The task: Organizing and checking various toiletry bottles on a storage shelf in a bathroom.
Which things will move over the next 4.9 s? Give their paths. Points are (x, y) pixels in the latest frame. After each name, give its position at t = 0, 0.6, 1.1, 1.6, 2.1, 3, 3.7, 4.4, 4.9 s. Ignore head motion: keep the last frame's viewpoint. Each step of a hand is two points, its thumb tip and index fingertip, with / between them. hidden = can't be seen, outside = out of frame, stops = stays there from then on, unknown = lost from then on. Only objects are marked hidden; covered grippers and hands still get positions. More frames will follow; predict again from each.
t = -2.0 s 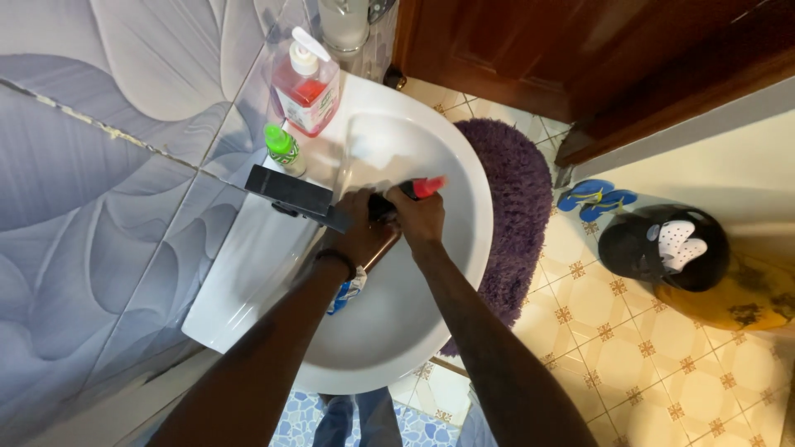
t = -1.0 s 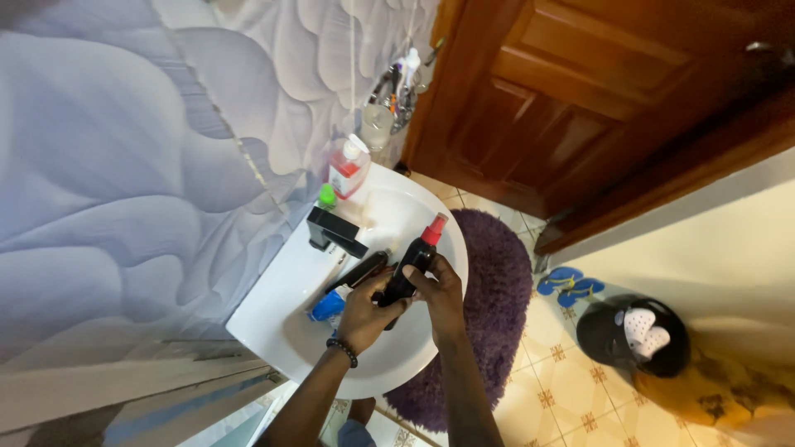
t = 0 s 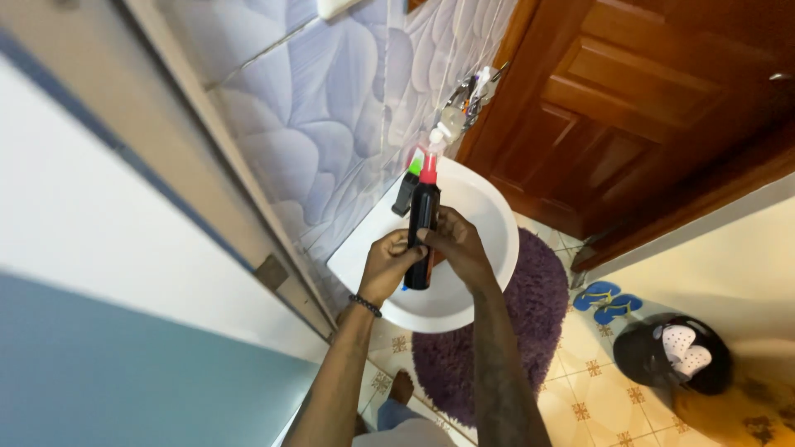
black spray bottle with red cap: (422, 227) (420, 222) (429, 218) (354, 273) (294, 362) outside outside outside outside
left hand: (421, 251)/(422, 239) (418, 244)/(419, 234) (437, 242)/(425, 227) (375, 291)/(349, 281) (324, 375)/(296, 369) outside outside outside outside
right hand: (424, 230)/(424, 211) (415, 233)/(420, 214) (427, 230)/(427, 209) (367, 284)/(352, 271) (319, 371)/(298, 355) outside outside outside outside

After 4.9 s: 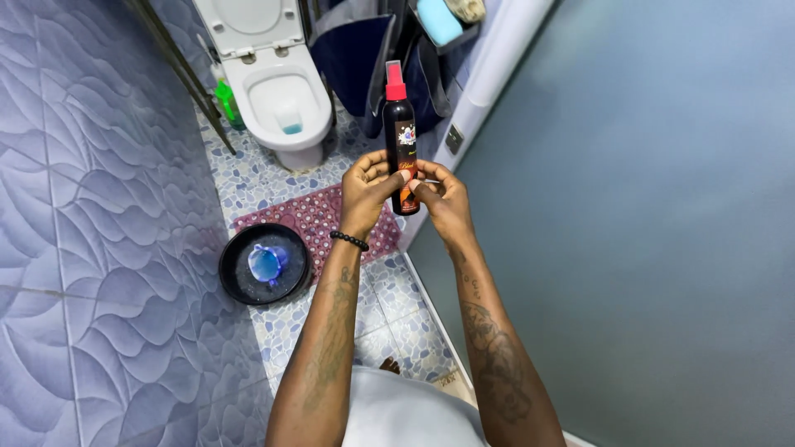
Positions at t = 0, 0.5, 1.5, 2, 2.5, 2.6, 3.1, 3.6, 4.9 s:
black spray bottle with red cap: (401, 143) (332, 84) (286, 24) outside outside outside outside outside outside
left hand: (403, 175)/(395, 155) (332, 111)/(330, 96) (286, 49)/(287, 38) (288, 16)/(286, 5) outside outside outside outside outside
right hand: (413, 183)/(414, 164) (342, 121)/(346, 107) (297, 52)/(297, 48) (298, 17)/(296, 14) outside outside outside outside outside

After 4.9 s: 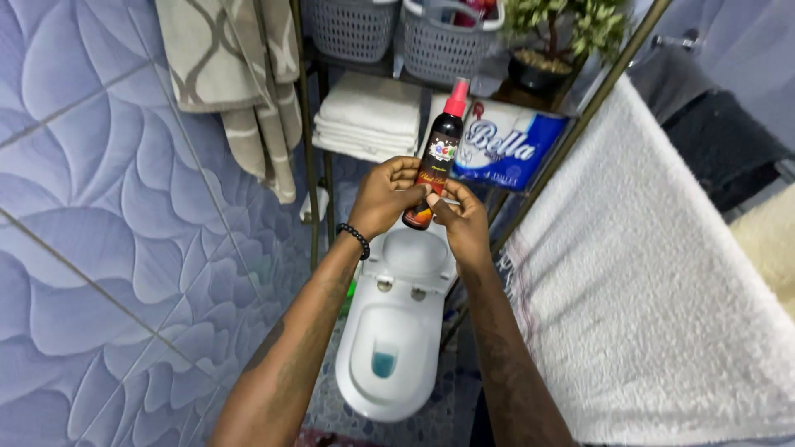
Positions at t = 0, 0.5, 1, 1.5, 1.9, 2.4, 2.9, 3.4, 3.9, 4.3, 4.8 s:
black spray bottle with red cap: (439, 156) (447, 26) outside outside outside outside outside outside outside outside outside
left hand: (424, 186)/(422, 162) (434, 79)/(438, 48) outside outside outside outside outside (491, 8)/outside (500, 7)/outside (497, 3)/outside outside
right hand: (431, 195)/(434, 181) (443, 91)/(451, 70) outside outside outside outside outside outside outside outside outside

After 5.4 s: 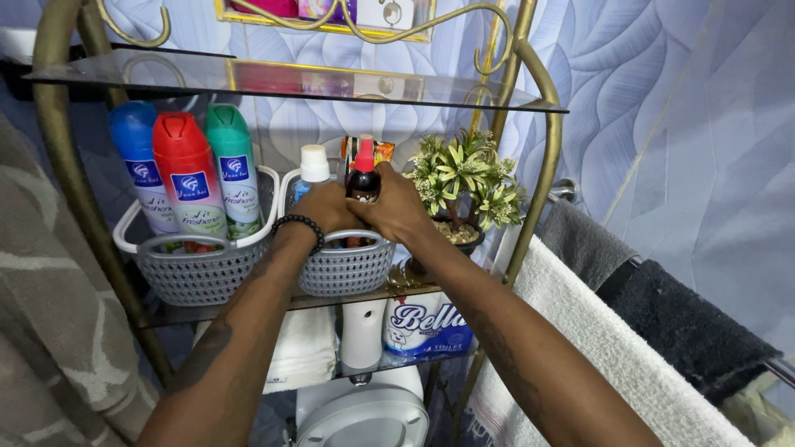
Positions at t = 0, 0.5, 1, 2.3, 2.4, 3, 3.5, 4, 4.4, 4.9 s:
black spray bottle with red cap: (363, 194) (357, 196) (348, 184) (337, 188) (337, 188) (337, 188) hidden hidden hidden hidden
left hand: (361, 227)/(349, 216) (356, 225)/(339, 208) (323, 189)/(320, 186) (394, 180)/(411, 194) (414, 188)/(429, 204) (502, 318)/(525, 342) (608, 438)/outside outside unknown
right hand: (349, 204)/(370, 181) (341, 204)/(365, 181) (327, 186)/(370, 163) (448, 173)/(450, 171) (469, 188)/(473, 195) (585, 364)/(570, 355) outside outside unknown

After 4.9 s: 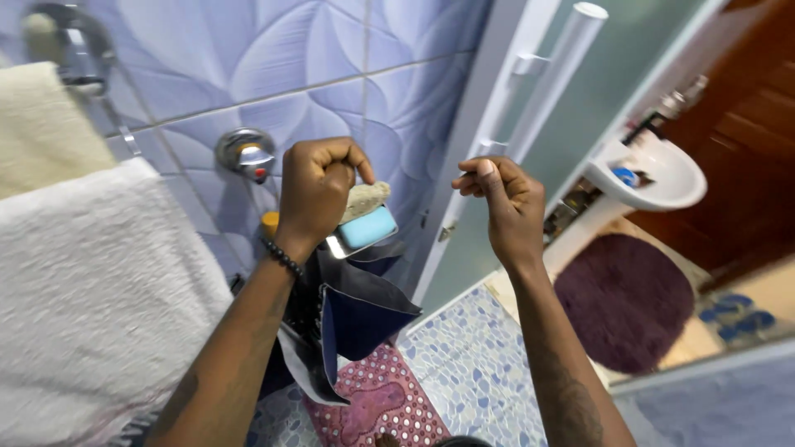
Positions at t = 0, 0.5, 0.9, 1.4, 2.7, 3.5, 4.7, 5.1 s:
left hand: (339, 172)/(366, 179) (397, 211)/(414, 215) (414, 221)/(426, 219) (489, 201)/(504, 190) (595, 186)/(609, 186) (643, 176)/(655, 175) (691, 158)/(703, 157) (725, 170)/(731, 175)
right hand: (484, 163)/(463, 168) (596, 236)/(574, 229) (565, 257)/(550, 251) (620, 236)/(605, 230) (649, 240)/(640, 233) (701, 224)/(692, 219) (737, 202)/(730, 196) (756, 197)/(751, 191)

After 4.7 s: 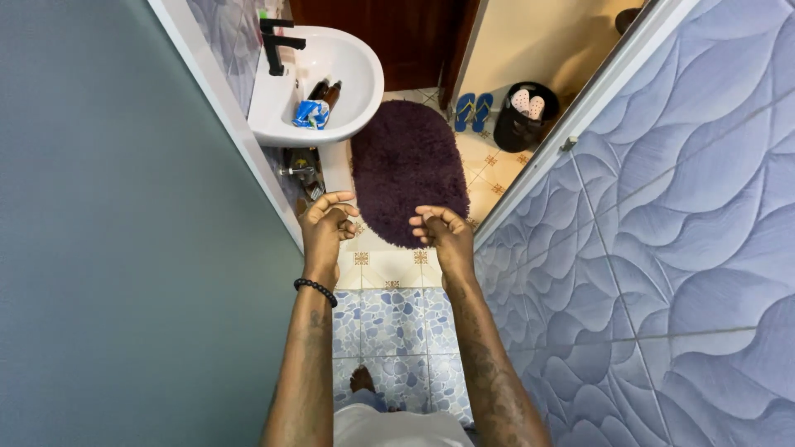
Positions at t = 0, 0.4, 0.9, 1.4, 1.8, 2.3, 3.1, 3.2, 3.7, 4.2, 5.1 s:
left hand: (342, 213)/(351, 198) (385, 171)/(396, 166) (381, 123)/(390, 121) (383, 81)/(390, 77) (368, 54)/(375, 52) (332, 41)/(340, 36) (328, 30)/(334, 29) (329, 24)/(335, 22) (335, 28)/(343, 23) (362, 37)/(363, 36) (365, 48)/(360, 44)
right hand: (429, 216)/(417, 211) (437, 172)/(427, 166) (434, 114)/(424, 113) (446, 65)/(435, 65) (430, 38)/(421, 40) (395, 37)/(387, 37) (384, 26)/(376, 25) (384, 15)/(376, 16) outside (390, 10)/(389, 11) (383, 33)/(381, 58)

